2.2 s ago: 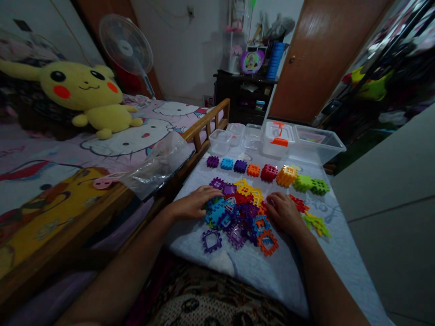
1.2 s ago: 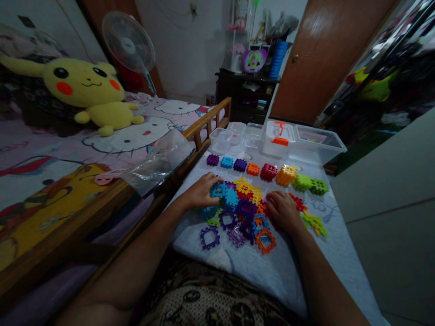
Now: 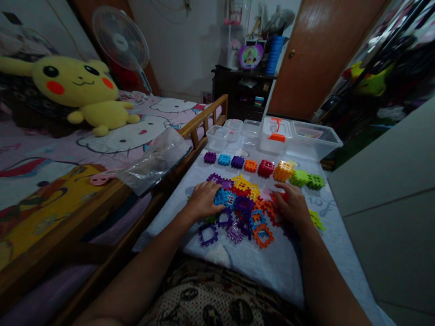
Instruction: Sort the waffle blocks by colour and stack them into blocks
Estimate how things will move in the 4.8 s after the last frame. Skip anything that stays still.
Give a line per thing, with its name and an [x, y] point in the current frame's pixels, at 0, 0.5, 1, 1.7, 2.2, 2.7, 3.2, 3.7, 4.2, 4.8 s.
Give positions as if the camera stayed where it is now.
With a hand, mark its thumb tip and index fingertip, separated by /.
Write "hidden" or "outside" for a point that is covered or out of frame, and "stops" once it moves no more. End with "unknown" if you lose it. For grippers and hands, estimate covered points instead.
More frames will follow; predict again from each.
light blue waffle blocks: [222, 197] [217, 178] [226, 157] stops
dark indigo waffle block: [243, 206] [243, 206] [243, 206] [243, 206] [243, 206] [243, 206] [244, 203] [255, 190] [258, 194] [264, 190]
left hand: [224, 206]/[223, 190] [219, 186]/[221, 172] [221, 164]/[227, 156] [222, 164]/[228, 158] [225, 165]/[233, 154] [225, 206]/[234, 196] [224, 221]/[230, 202] [218, 241]/[226, 212] [219, 230]/[225, 215] [244, 200]/[252, 191]
right hand: [275, 192]/[273, 187] [277, 192]/[274, 188] [276, 193]/[273, 190] [276, 194]/[272, 193] [275, 194]/[272, 191] [270, 197]/[267, 193] [246, 210]/[242, 202] [259, 195]/[256, 191] [263, 196]/[262, 188] [270, 191]/[268, 186]

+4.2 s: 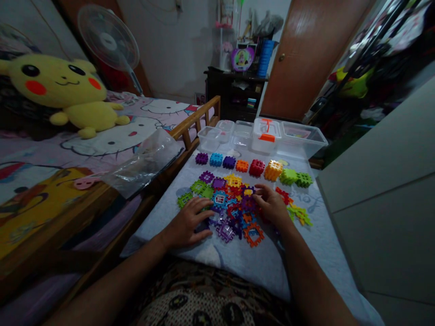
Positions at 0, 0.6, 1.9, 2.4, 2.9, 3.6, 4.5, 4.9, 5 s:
dark indigo waffle block: [249, 193] [254, 189] [233, 160] stops
purple waffle block: [207, 177] [207, 177] [207, 177] [207, 177] [207, 177] [207, 177] [209, 175] [218, 173] [226, 179]
purple waffle block: [247, 205] [247, 205] [247, 205] [247, 205] [247, 205] [253, 202] [253, 198] stops
left hand: [210, 231]/[216, 215] [234, 199]/[242, 191] [226, 163]/[233, 159] [227, 168]/[232, 160] [228, 167]/[235, 154] [205, 200]/[211, 192] [208, 180]/[208, 173] [215, 175]/[218, 175] [222, 183]/[228, 183]
right hand: [253, 195]/[253, 188] [259, 190]/[258, 185] [263, 189]/[262, 186] [262, 190]/[262, 186] [264, 189]/[264, 186] [249, 212]/[244, 197] [251, 205]/[249, 190] [254, 203]/[252, 189] [254, 203]/[252, 189]

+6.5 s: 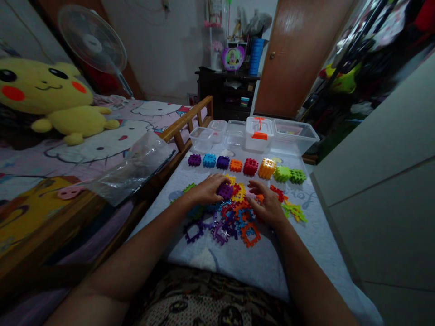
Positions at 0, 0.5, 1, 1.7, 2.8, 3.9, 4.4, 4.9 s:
purple waffle block: [225, 190] [226, 191] [226, 191] [225, 190] [193, 156] stops
purple waffle block: [225, 193] [226, 193] [226, 193] [225, 193] [193, 158] stops
left hand: [221, 197]/[230, 185] [225, 199]/[228, 188] [223, 199]/[228, 186] [222, 200]/[227, 186] [193, 164]/[194, 154] [195, 166]/[199, 151] [202, 189]/[206, 180] [224, 184]/[223, 180]
right hand: [247, 197]/[248, 184] [249, 197]/[248, 183] [249, 196]/[249, 183] [249, 196]/[249, 183] [250, 196]/[249, 184] [251, 196]/[249, 185] [258, 192]/[256, 185] [255, 198]/[252, 195]

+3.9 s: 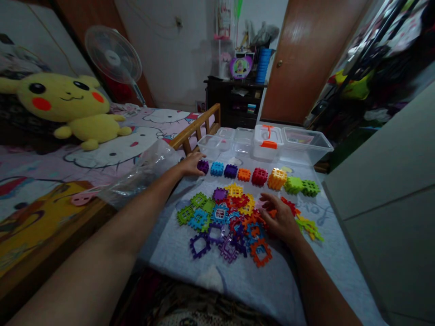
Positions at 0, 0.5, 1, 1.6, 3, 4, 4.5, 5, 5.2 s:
yellow waffle block: [235, 190] [235, 190] [235, 190] [239, 197] [226, 202] stops
red waffle block: hidden [236, 202] [236, 202] hidden [250, 200] [262, 198] [286, 204] [285, 201] [278, 199]
red waffle block: [290, 206] [290, 206] [290, 206] [290, 206] [290, 206] [290, 206] [288, 209] [285, 203] [279, 202]
left hand: [203, 174]/[207, 159] [210, 199]/[214, 190] [232, 194]/[231, 190] [232, 196]/[237, 195] [209, 195]/[209, 195] stops
right hand: [261, 209]/[259, 196] [268, 204]/[266, 197] [264, 211]/[262, 207] [267, 208]/[262, 204] [251, 209]/[251, 212] [266, 201]/[262, 200] [288, 207]/[282, 202] [287, 204]/[287, 204] [281, 204]/[279, 204]

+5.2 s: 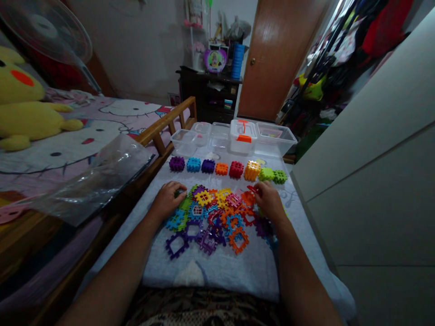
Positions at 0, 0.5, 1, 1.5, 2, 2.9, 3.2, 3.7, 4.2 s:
red waffle block: [253, 189] [247, 195] [236, 196] [234, 198] [233, 196] [241, 172] [238, 164] stops
red waffle block: [254, 191] [247, 198] [235, 199] [233, 200] [232, 199] [240, 175] [238, 167] stops
right hand: [256, 193]/[254, 193] [246, 202]/[247, 194] [233, 203]/[235, 194] [229, 203]/[234, 195] [229, 201]/[233, 191] [237, 180]/[239, 166] [237, 169]/[236, 158] [239, 170]/[240, 157] [256, 197]/[251, 192]

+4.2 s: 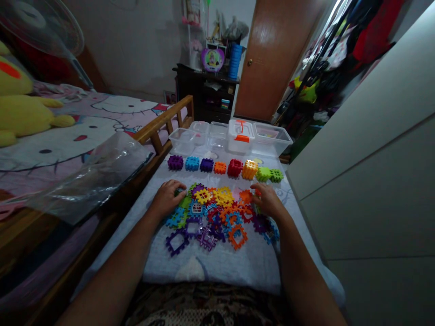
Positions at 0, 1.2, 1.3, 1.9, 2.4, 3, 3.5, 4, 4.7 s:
orange waffle block: [246, 197] [244, 195] [242, 197] [232, 205] [231, 207] [230, 207] [231, 209] [237, 202] [244, 196]
orange waffle block: [228, 215] [228, 215] [228, 215] [228, 215] [225, 212] [229, 213] [229, 214] [235, 205] [243, 199]
light blue waffle frame block: hidden hidden hidden hidden [229, 211] [217, 208] stops
right hand: [254, 195]/[249, 190] [243, 199]/[243, 196] [242, 199]/[241, 195] [234, 213]/[227, 210] [233, 205]/[232, 206] [234, 205]/[232, 207] [228, 221]/[225, 208] [233, 208]/[234, 198] [240, 200]/[245, 196]

